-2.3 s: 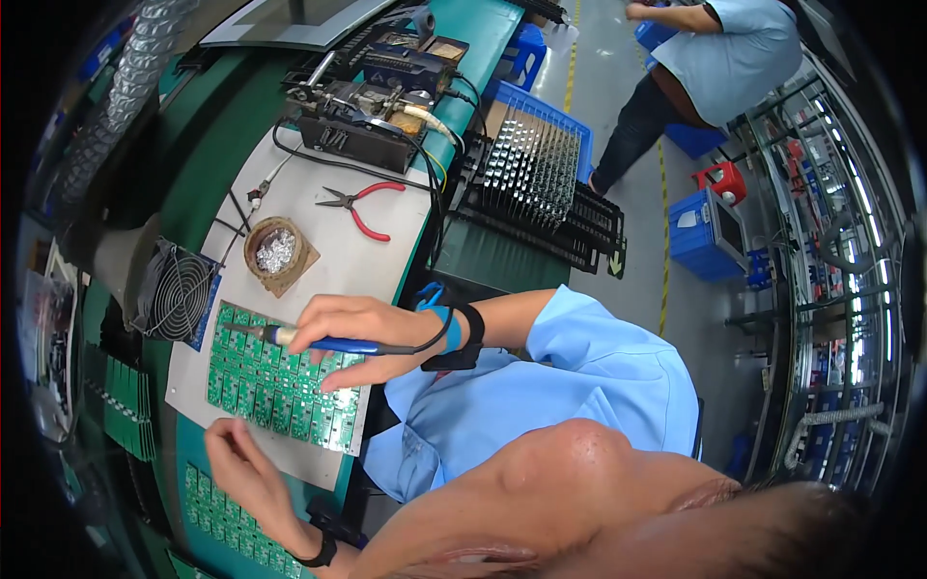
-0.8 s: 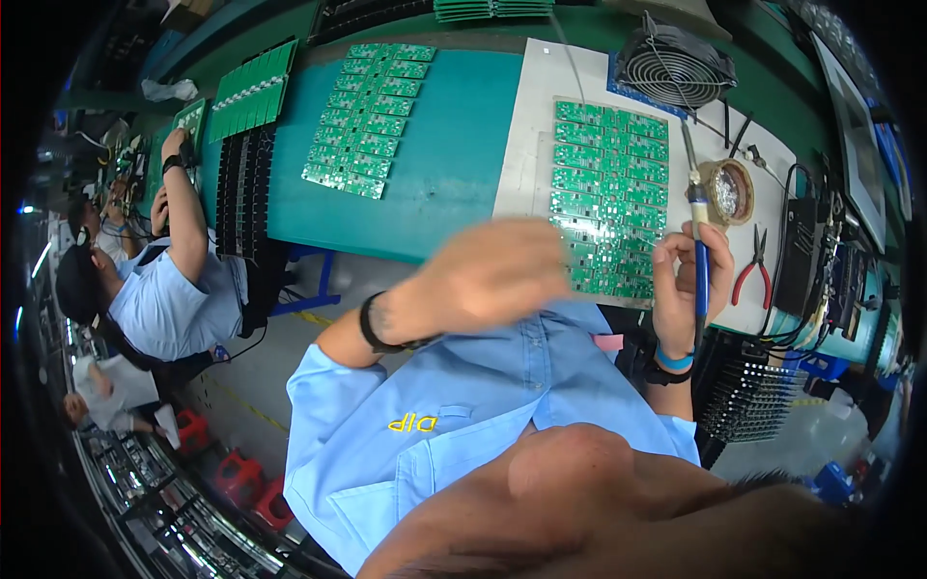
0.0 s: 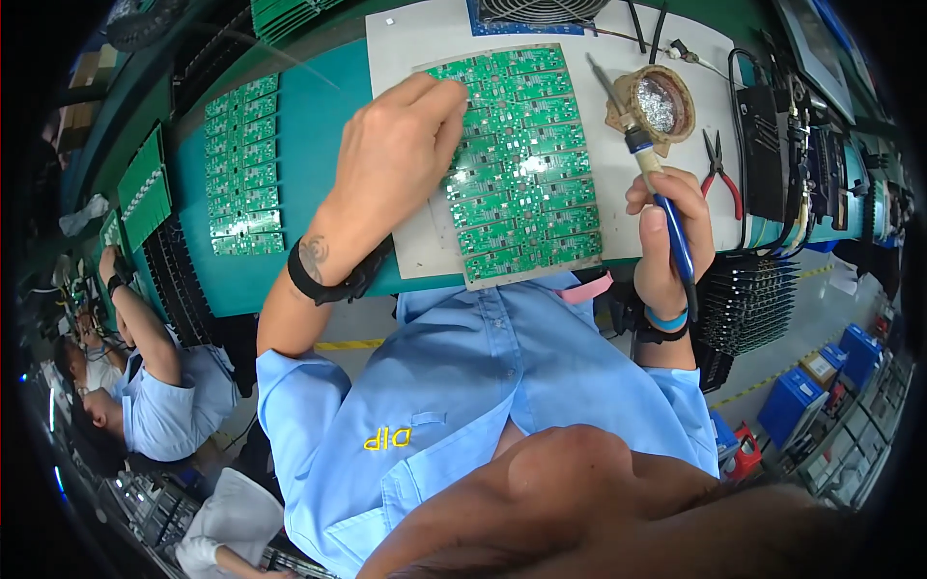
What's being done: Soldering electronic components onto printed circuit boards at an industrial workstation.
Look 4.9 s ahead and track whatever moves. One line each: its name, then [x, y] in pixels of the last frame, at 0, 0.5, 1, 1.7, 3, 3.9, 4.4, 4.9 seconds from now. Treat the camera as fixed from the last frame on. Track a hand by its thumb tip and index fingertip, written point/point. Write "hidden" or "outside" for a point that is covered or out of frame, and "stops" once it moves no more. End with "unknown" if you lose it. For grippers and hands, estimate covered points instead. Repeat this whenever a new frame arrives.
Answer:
blue-handled soldering iron: [652, 174] [595, 179] [586, 177] [583, 177] [583, 178] [686, 196] [593, 178] [587, 176]
thin silver solder wire: [307, 67] [315, 107] [320, 109] [325, 114] stops
left hand: [461, 117]/[464, 110] [450, 124]/[449, 118] [455, 129]/[456, 121] [464, 133]/[465, 128] [475, 132]/[472, 129] [469, 126]/[469, 120] stops
right hand: [636, 209]/[651, 172] [608, 198]/[608, 173] [592, 190]/[596, 170] [588, 193]/[594, 172] [591, 192]/[597, 172] [675, 212]/[688, 188] [605, 193]/[603, 168] [600, 192]/[599, 166]

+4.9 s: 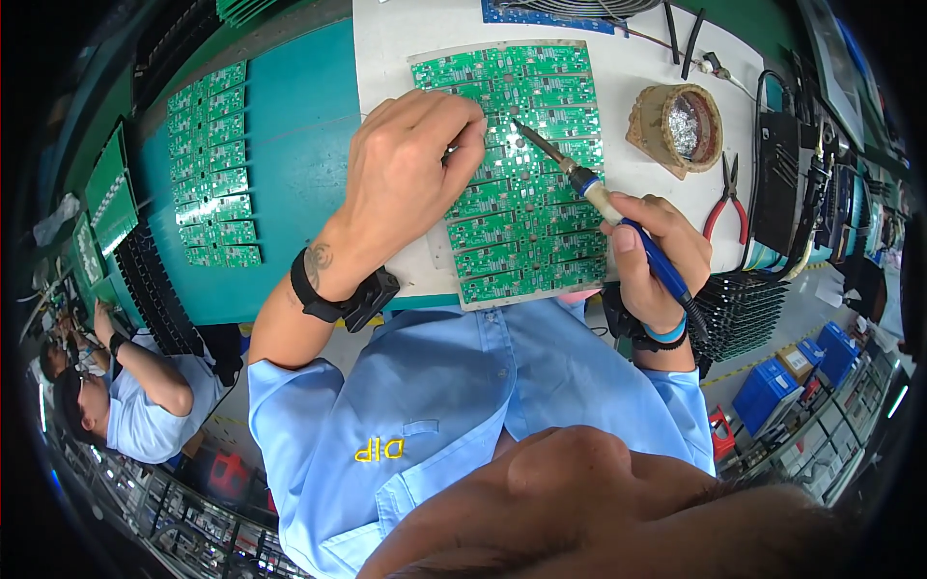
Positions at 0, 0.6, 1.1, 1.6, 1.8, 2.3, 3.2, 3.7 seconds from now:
blue-handled soldering iron: [604, 204] [660, 235] [626, 266] [653, 199] [667, 177] [688, 172] [699, 196] [712, 234]
thin silver solder wire: [304, 120] [411, 255] [472, 328] hidden hidden hidden hidden [252, 101]
left hand: [472, 131]/[470, 127] [467, 275]/[458, 263] [459, 326]/[454, 324] [566, 295]/[557, 274] [556, 275]/[541, 258] [578, 240]/[565, 226] [504, 116]/[492, 104] [453, 109]/[447, 108]
right hand: [616, 224]/[618, 195] [662, 260]/[665, 231] [605, 293]/[626, 269] [616, 240]/[660, 203] [632, 220]/[674, 183] [649, 204]/[693, 167] [688, 216]/[696, 179] [691, 250]/[707, 224]

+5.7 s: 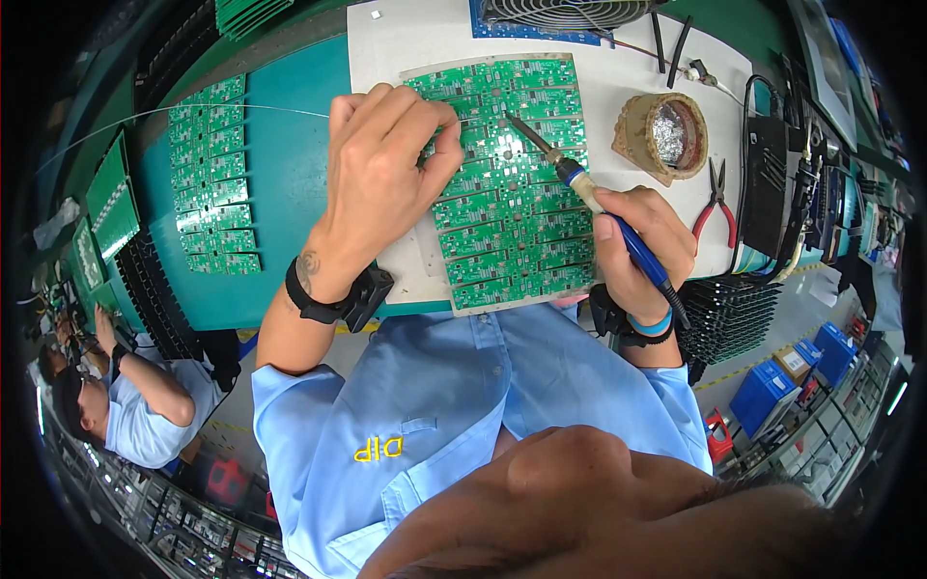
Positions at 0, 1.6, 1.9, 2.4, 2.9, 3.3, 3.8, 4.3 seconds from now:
blue-handled soldering iron: [592, 198] [594, 204] [647, 227] [650, 212] [589, 184] stops
right hand: [599, 216]/[601, 191] [603, 223]/[605, 199] [655, 253]/[665, 225] [670, 242]/[674, 204] [603, 207]/[600, 173] unknown

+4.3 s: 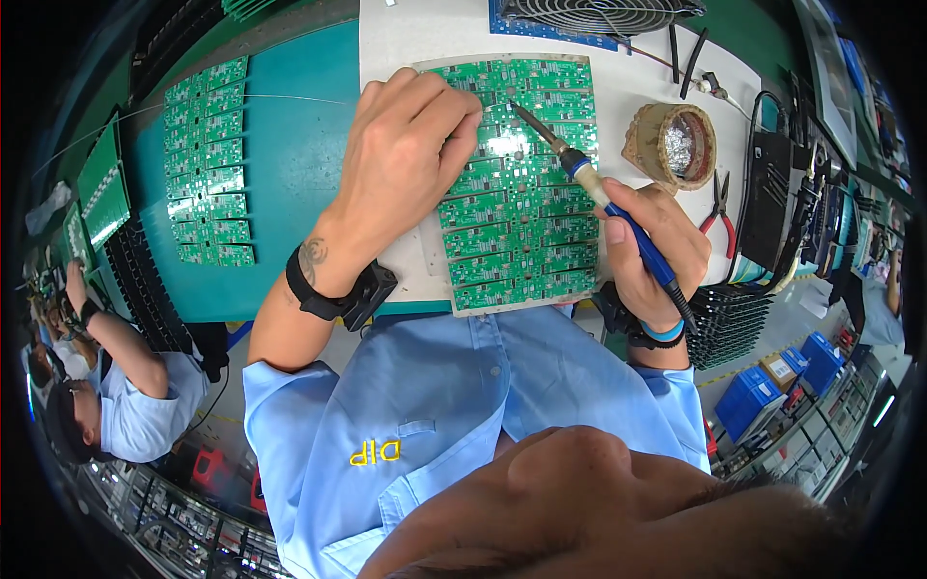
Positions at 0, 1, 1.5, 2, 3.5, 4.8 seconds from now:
blue-handled soldering iron: [597, 193] [599, 190] [601, 190] [701, 253] [599, 175] [682, 240]
right hand: [612, 217]/[611, 179] [613, 213]/[613, 179] [621, 213]/[615, 178] [683, 273]/[694, 238] [613, 204]/[612, 165] [679, 265]/[685, 226]

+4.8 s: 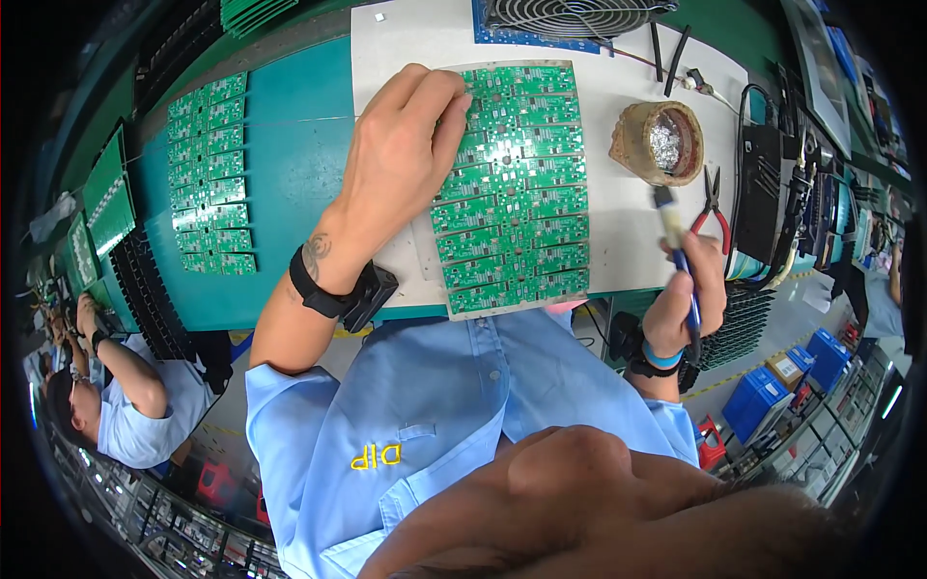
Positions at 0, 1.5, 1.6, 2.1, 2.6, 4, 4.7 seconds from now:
blue-handled soldering iron: [674, 236] [580, 160] [580, 160] [580, 160] [582, 164] [676, 164] [677, 171]
thin silver solder wire: [293, 120] [285, 109] [285, 110] [289, 105] [288, 108] [222, 69] [215, 77]
left hand: [459, 107]/[457, 96] [455, 104]/[461, 96] [456, 106]/[461, 96] [456, 108]/[464, 91] [457, 110]/[465, 93] [446, 76]/[432, 73] [443, 81]/[435, 80]
right hand: [672, 261]/[675, 222] [588, 193]/[593, 154] [588, 193]/[593, 154] [591, 193]/[595, 152] [594, 196]/[599, 156] [673, 203]/[682, 174] [671, 206]/[679, 177]

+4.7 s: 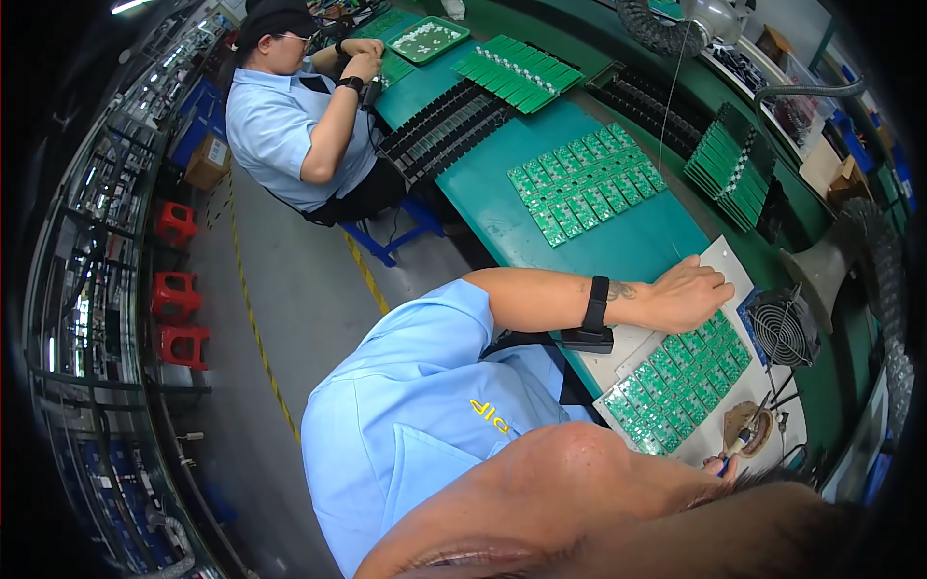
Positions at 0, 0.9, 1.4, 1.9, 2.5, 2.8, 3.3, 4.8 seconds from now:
blue-handled soldering iron: [736, 449] [735, 446] [733, 450] [733, 452] [738, 447] [739, 447] [738, 445] [720, 477]
thin silver solder wire: [659, 168] [664, 169] [664, 171] [663, 172] [661, 182] [664, 182] [664, 180] [629, 149]
left hand: [710, 307]/[711, 303] [711, 312]/[710, 302] [710, 309]/[709, 302] [708, 307]/[711, 301] [703, 301]/[714, 296] [704, 303]/[714, 298] [701, 303]/[713, 296] [692, 282]/[700, 264]
right hand: [719, 464]/[732, 455] [720, 460]/[733, 451] [716, 468]/[730, 459] [718, 466]/[733, 458] [725, 460]/[739, 451] [725, 459]/[738, 450] [725, 459]/[739, 451] [703, 492]/[721, 491]

